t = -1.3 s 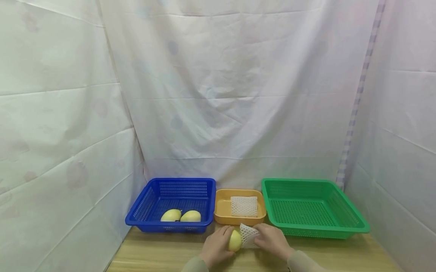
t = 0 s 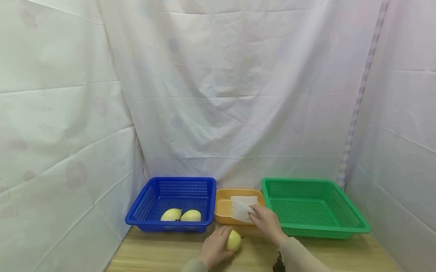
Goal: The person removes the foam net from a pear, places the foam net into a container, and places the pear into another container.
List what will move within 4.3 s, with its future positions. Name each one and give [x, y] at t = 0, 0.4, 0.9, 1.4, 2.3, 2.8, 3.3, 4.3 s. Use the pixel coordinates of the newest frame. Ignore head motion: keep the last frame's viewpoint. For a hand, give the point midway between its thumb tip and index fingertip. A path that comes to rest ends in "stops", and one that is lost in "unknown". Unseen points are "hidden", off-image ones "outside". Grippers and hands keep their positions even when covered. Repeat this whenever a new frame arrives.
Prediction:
white foam net: [243, 212] [241, 205] [241, 203] [242, 199] [243, 199] [247, 200] stops
right hand: [249, 213] [246, 205] [245, 202] [246, 197] [250, 199] [252, 200] [242, 206] [240, 210]

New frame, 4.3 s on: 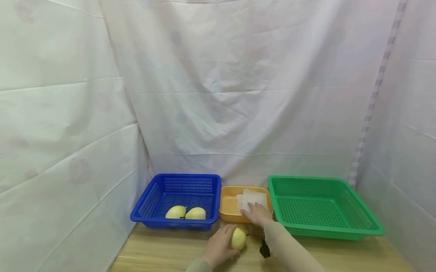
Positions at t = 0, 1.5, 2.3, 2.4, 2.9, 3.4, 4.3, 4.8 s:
yellow pear: [237, 239] [236, 239] [236, 240] [236, 240] [235, 235] [235, 230] [233, 215] [224, 206]
left hand: [238, 241] [237, 242] [238, 242] [237, 242] [238, 237] [237, 233] [234, 218] [226, 209]
right hand: [246, 209] [280, 220] [283, 227] stops

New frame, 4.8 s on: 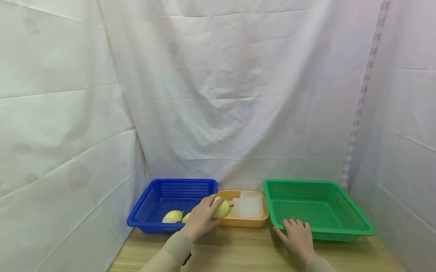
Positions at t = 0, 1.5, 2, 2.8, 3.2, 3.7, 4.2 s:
yellow pear: [220, 208] [202, 189] [200, 189] [197, 191] [195, 194] [192, 199] [191, 199]
left hand: [223, 211] [204, 192] [202, 191] [199, 192] [197, 195] [193, 201] [192, 200]

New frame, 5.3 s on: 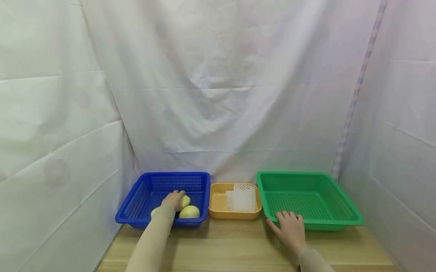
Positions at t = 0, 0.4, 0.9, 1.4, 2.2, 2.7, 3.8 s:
yellow pear: [183, 202] [181, 203] [180, 203] [180, 203] [177, 202] [176, 198] [175, 195]

